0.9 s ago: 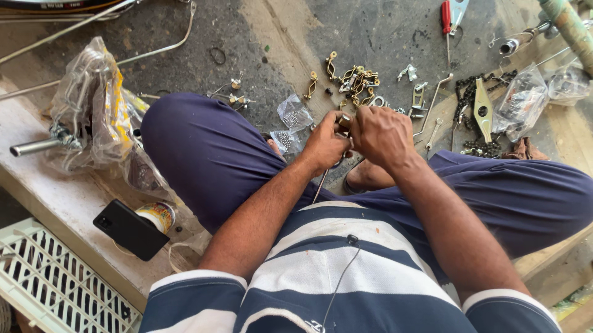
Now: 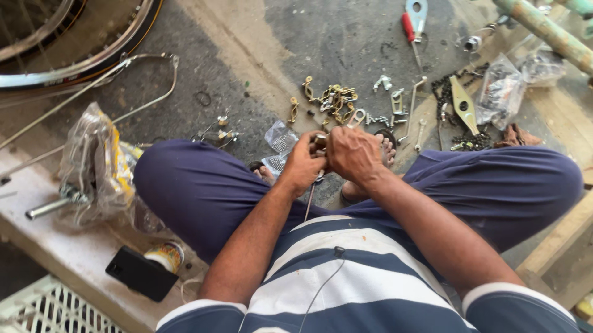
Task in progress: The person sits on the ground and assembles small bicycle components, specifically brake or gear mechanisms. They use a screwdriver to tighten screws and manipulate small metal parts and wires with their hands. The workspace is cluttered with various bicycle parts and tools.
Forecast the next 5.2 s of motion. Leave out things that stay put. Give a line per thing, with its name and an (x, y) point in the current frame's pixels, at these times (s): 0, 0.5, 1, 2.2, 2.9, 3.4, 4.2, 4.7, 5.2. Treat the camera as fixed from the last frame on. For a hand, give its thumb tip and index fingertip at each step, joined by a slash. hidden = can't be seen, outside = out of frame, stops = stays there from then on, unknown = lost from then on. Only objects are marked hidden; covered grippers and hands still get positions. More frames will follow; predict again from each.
metal brake rod with clamp fitting: (317, 166) (316, 169) (302, 165) (303, 159) (305, 158) (308, 159) (309, 156) (315, 155) (321, 157)
left hand: (330, 160)/(324, 136) (327, 158)/(322, 138) (293, 136)/(301, 132) (291, 122)/(317, 134) (289, 126)/(315, 131) (289, 124)/(317, 136) (292, 121)/(316, 134) (312, 124)/(332, 136) (309, 126)/(325, 138)
right hand: (330, 139)/(340, 144) (326, 140)/(338, 144) (320, 135)/(326, 133) (317, 132)/(304, 129) (329, 127)/(326, 120) (327, 135)/(325, 128) (333, 140)/(339, 139) (319, 134)/(331, 124) (335, 162)/(335, 143)

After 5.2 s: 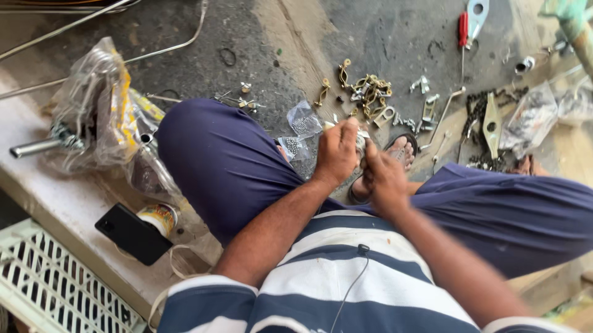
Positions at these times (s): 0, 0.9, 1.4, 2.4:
left hand: (354, 117)/(365, 133) (353, 119)/(359, 140) (355, 119)/(363, 141) (365, 123)/(372, 143)
right hand: (367, 158)/(372, 140) (365, 140)/(372, 137) (368, 141)/(382, 128) (378, 137)/(400, 130)

